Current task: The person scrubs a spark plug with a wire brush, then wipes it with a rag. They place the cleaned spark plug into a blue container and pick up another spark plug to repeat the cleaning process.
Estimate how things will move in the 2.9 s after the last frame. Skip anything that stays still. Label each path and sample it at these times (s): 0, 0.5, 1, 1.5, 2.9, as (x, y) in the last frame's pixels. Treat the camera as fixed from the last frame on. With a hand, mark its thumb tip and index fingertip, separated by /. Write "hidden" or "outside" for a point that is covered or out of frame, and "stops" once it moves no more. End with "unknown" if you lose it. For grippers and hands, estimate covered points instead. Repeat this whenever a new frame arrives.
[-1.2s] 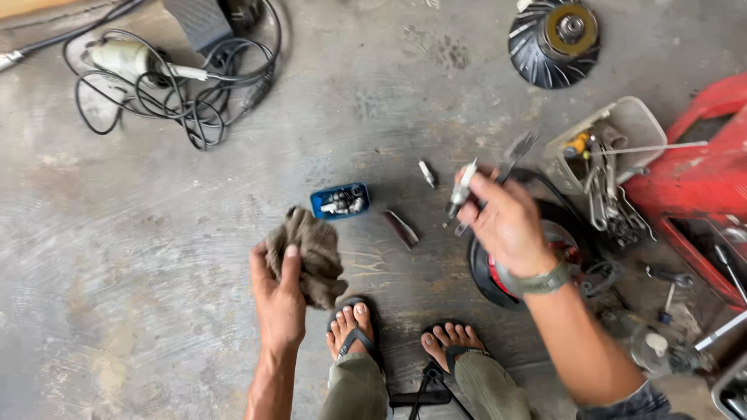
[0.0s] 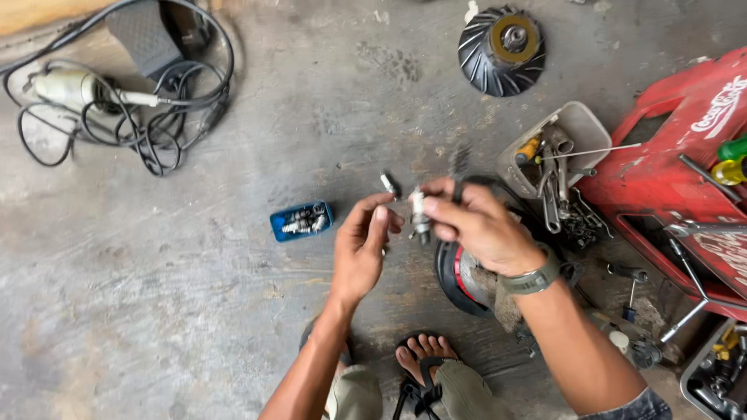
white spark plug: (419, 216) (360, 219) (295, 234) (316, 244) (334, 260)
small wire brush: (458, 187) (402, 184) (362, 262) (383, 271) (356, 187)
left hand: (382, 211)/(394, 197) (362, 224)/(354, 205) (293, 238)/(284, 237) (316, 260)/(312, 240) (330, 271)/(330, 262)
right hand: (426, 203)/(415, 197) (375, 200)/(368, 201) (369, 264)/(372, 249) (375, 281)/(378, 274) (362, 179)/(343, 188)

